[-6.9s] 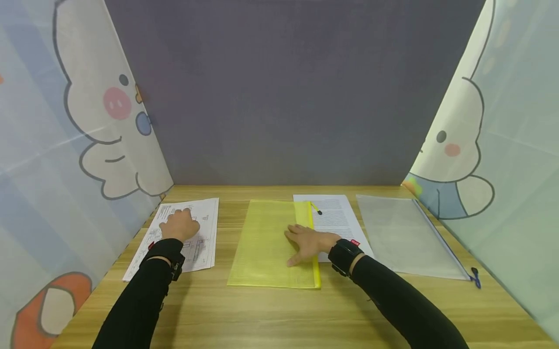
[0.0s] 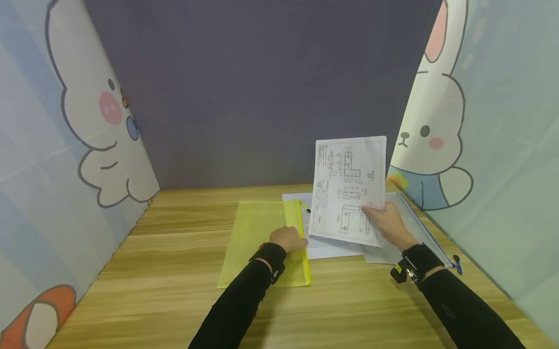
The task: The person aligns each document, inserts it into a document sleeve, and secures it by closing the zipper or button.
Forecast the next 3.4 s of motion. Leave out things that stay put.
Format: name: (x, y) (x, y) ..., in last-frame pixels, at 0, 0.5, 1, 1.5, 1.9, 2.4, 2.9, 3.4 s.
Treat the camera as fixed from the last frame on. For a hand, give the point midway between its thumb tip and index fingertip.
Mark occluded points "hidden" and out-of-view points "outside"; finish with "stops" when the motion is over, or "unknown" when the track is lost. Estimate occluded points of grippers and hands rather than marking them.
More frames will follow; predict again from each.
technical drawing sheets: (348, 191) (346, 193) (343, 193) (341, 194) (336, 201) (336, 210) (333, 219) (333, 228)
right hand: (367, 205) (364, 208) (361, 207) (361, 208) (356, 215) (354, 223) (349, 231) (351, 239)

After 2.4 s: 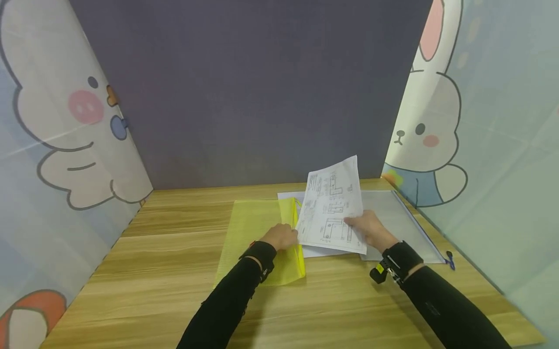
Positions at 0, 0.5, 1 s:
technical drawing sheets: (332, 208) (329, 217) (329, 226)
right hand: (350, 221) (345, 229) (347, 237)

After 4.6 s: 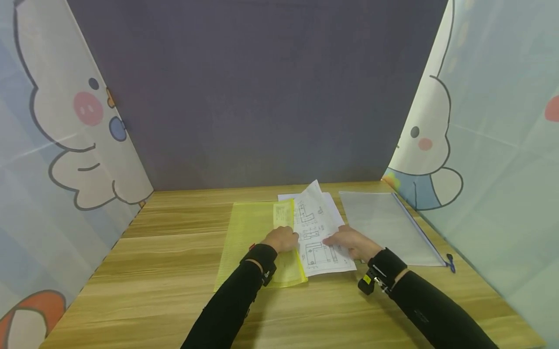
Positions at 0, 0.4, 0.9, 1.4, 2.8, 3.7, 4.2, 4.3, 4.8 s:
technical drawing sheets: (308, 235) (306, 235) (303, 234) (305, 234) (297, 235) (288, 236) stops
right hand: (326, 243) (324, 244) (324, 237) (329, 237) (321, 239) (311, 242) (310, 238) (312, 236) (318, 237)

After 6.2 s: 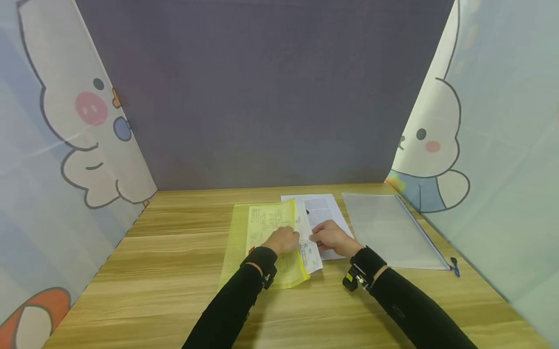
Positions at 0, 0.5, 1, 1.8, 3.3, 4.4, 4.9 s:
yellow zippered document sleeve: (265, 243) (264, 243) (265, 243) (265, 243) (265, 244) (249, 261) (243, 268)
technical drawing sheets: (280, 238) (276, 240) (271, 241) (265, 242) (264, 244) (249, 261) (242, 268)
left hand: (295, 238) (295, 239) (295, 241) (294, 241) (281, 243) (271, 253) (268, 258)
right hand: (311, 241) (306, 241) (300, 242) (297, 245) (298, 249) (296, 251) (292, 245)

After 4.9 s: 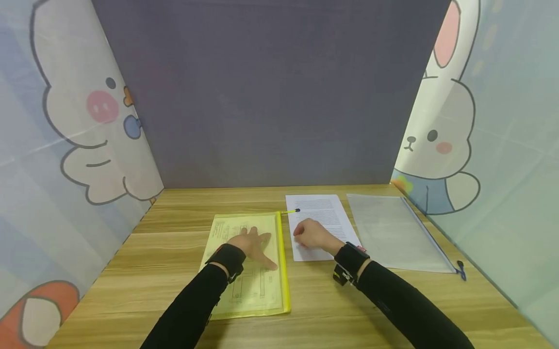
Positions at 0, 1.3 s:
right hand: (295, 242) (283, 216)

